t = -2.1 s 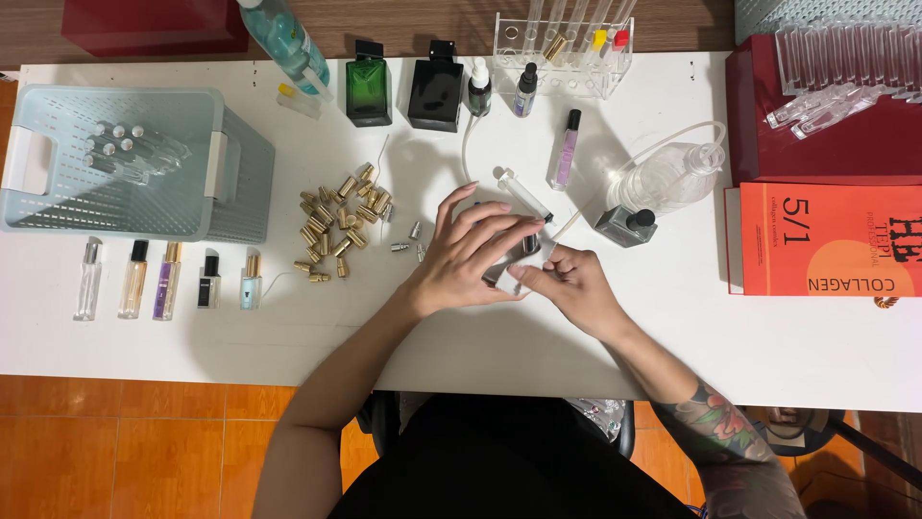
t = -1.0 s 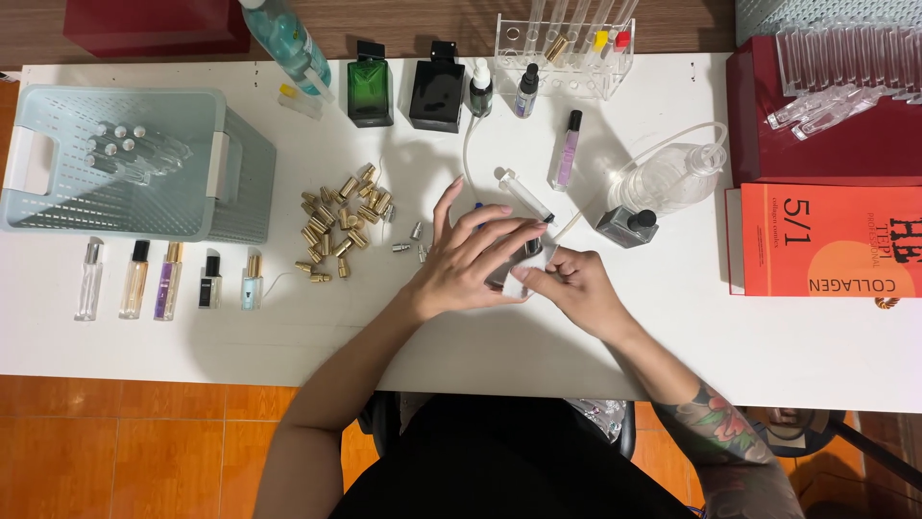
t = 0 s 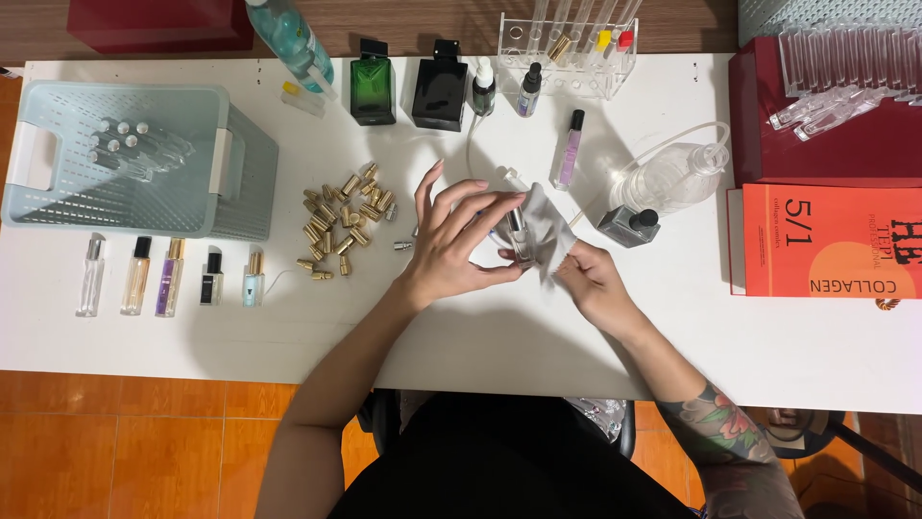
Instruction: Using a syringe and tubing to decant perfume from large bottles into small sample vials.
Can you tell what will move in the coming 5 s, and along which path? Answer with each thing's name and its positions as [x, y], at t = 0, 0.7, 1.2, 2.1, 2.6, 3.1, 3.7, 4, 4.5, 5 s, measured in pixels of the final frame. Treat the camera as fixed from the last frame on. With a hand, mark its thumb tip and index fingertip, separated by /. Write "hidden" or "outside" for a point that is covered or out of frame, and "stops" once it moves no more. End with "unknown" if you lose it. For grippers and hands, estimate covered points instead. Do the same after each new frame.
clear glass vial with silver cap: [519, 234] [521, 243] [526, 249] [528, 238] [531, 245] [528, 249] [522, 241] [522, 246] [521, 247] [527, 253]
light grey wiping cloth: [546, 234] [538, 262] [529, 265] [539, 256] [539, 254] [538, 255] [535, 254] [528, 264] stops
left hand: [525, 264]/[519, 198] [529, 282]/[533, 215] [532, 282]/[536, 222] [534, 278]/[533, 213] [534, 282]/[537, 220] [534, 275]/[537, 221] [527, 267]/[527, 213] [516, 260]/[523, 218] [529, 280]/[526, 218] [533, 288]/[532, 225]
right hand: [552, 263]/[533, 251] [538, 274]/[529, 267] [537, 268]/[529, 276] [535, 270]/[529, 267] [532, 267]/[534, 270] [538, 261]/[530, 262] [529, 271]/[521, 265] [523, 274]/[522, 271] [525, 288]/[516, 278] [537, 264]/[527, 274]

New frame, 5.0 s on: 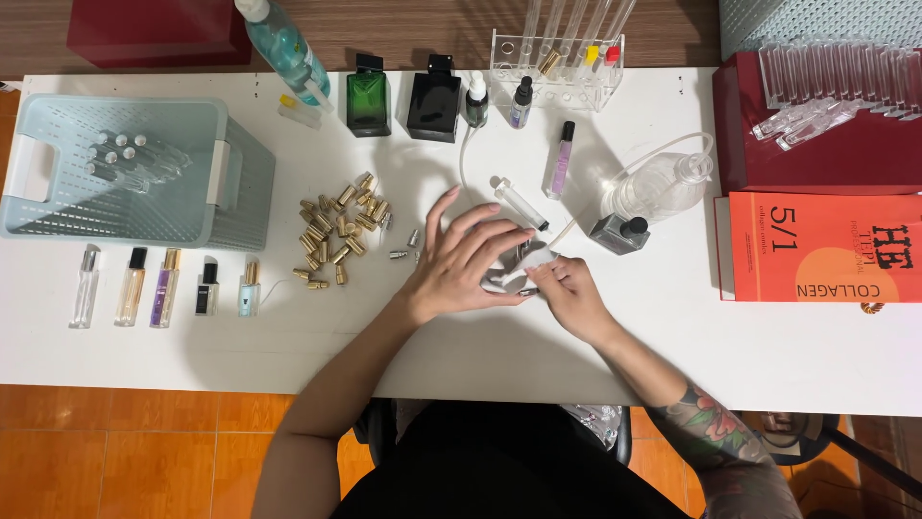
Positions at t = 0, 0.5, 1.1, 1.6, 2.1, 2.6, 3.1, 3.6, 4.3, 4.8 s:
light grey wiping cloth: [529, 268] [530, 271] [537, 264] [529, 263] [532, 271] [530, 276] [535, 275] [532, 271] [533, 278] [547, 266]
left hand: [529, 293]/[528, 231] [534, 287]/[524, 230] [517, 272]/[521, 212] [529, 285]/[522, 224] [523, 282]/[528, 227] [524, 279]/[522, 224] [531, 283]/[516, 221] [538, 292]/[525, 226] [527, 278]/[529, 228] [533, 297]/[520, 210]

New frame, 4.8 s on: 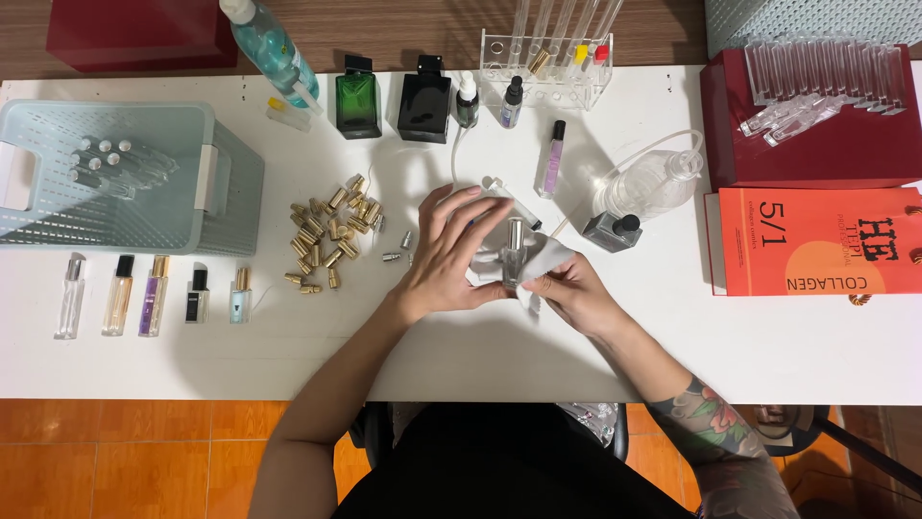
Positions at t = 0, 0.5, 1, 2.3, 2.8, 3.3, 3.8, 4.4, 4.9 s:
light grey wiping cloth: [539, 267] [525, 275] stops
left hand: [526, 297]/[511, 211] [512, 277]/[511, 207] [518, 284]/[525, 225] [521, 290]/[515, 219] [525, 292]/[527, 231] [524, 293]/[523, 226] [526, 282]/[525, 228] [516, 276]/[522, 227] [516, 280]/[516, 217]
right hand: [528, 280]/[521, 274] [516, 290]/[511, 276] [516, 293]/[510, 281] [514, 294]/[511, 281] [527, 274]/[522, 290] [522, 281]/[514, 287] [523, 274]/[518, 287] [522, 274]/[516, 286] [514, 282]/[511, 268]

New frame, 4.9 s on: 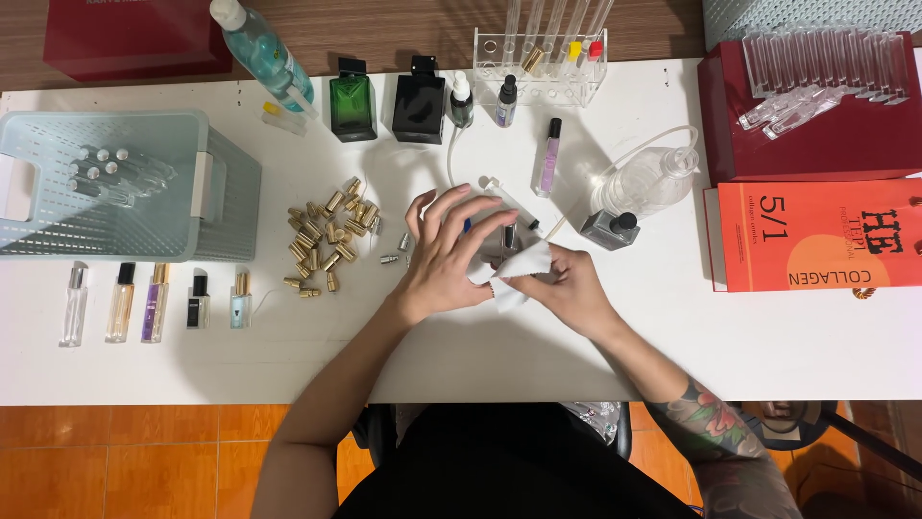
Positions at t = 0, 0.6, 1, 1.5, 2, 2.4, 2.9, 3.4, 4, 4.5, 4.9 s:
clear glass vial with silver cap: [510, 245] [508, 252] [514, 253] [510, 253] [506, 251] [510, 249] [505, 247] [511, 237] [506, 245] [507, 250] [513, 264]
left hand: [513, 277]/[511, 215] [523, 289]/[509, 221] [525, 286]/[516, 227] [525, 282]/[514, 223] [519, 287]/[508, 221] [524, 281]/[510, 221] [522, 278]/[504, 214] [512, 281]/[502, 200] [518, 278]/[504, 212] [519, 290]/[507, 222] [529, 305]/[516, 235]
right hand: [512, 280]/[509, 266] [519, 287]/[513, 282] [513, 285]/[511, 280] [511, 284]/[507, 272] [519, 281]/[513, 272] [515, 269]/[507, 264] [509, 277]/[503, 266] [519, 263]/[508, 254] [515, 284]/[508, 273] [521, 281]/[514, 276] [523, 272]/[514, 267]

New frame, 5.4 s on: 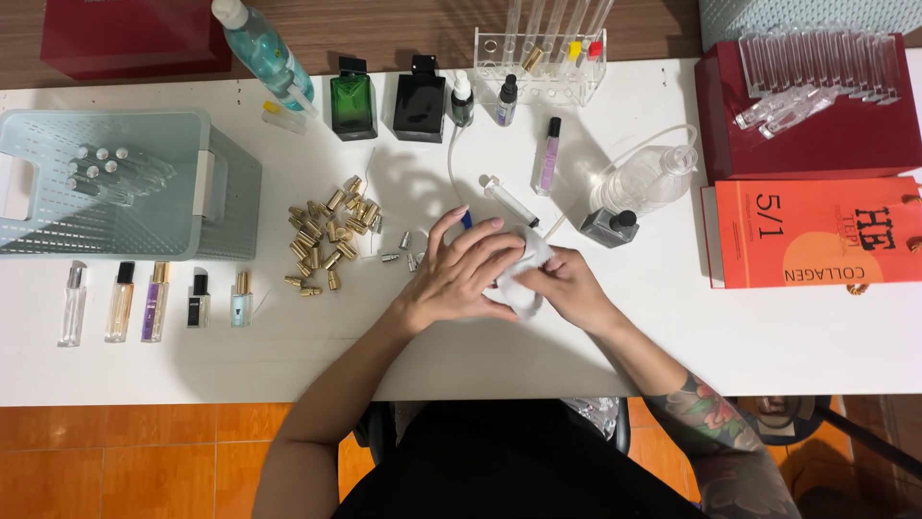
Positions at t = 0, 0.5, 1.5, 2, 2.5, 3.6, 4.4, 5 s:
clear glass vial with silver cap: [516, 274] [519, 277] [515, 279] [511, 273] [502, 275] [508, 260] [285, 217] hidden
light grey wiping cloth: [526, 270] [539, 274] [535, 253] [527, 265] [534, 269] [534, 255] [478, 248] [480, 235]
left hand: [529, 316]/[516, 248] [534, 323]/[521, 246] [526, 311]/[515, 244] [526, 311]/[518, 240] [526, 304]/[515, 240] [514, 280]/[488, 219] [298, 226]/[280, 211] unknown
right hand: [522, 277]/[510, 270] [535, 274]/[518, 262] [524, 273]/[513, 275] [516, 265]/[504, 269] [507, 266]/[494, 270] [525, 267]/[517, 275] [527, 230]/[505, 238] [535, 237]/[516, 236]

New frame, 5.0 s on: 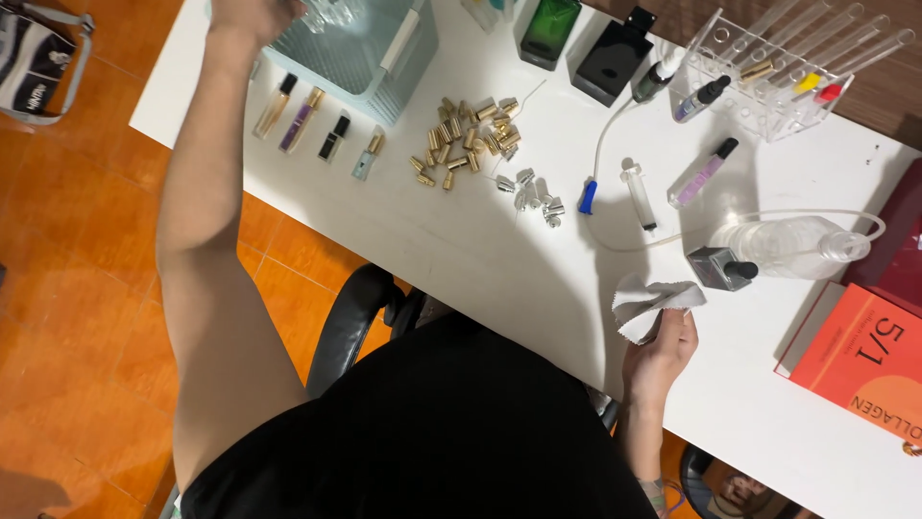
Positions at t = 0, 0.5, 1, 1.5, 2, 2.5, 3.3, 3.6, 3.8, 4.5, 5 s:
light grey wiping cloth: [651, 304] [693, 320] [919, 382] outside stops
clear plastic syringe: [638, 195] [638, 195] [638, 195] [638, 195] [684, 224] [827, 299] [725, 292] [715, 296] [711, 296] outside outside
clear tube with blue adapter: [596, 151] [596, 151] [612, 171] [630, 201] [657, 258] [638, 260] [667, 249] [672, 247] [673, 250] [839, 268] outside
right hand: [678, 305]/[656, 292] [698, 339]/[686, 328] [887, 409]/[917, 410] [714, 311]/[728, 292] [676, 256]/[709, 223] [852, 341]/outside [742, 315]/[788, 288] [727, 316]/[766, 290] [720, 314]/[758, 294] outside outside

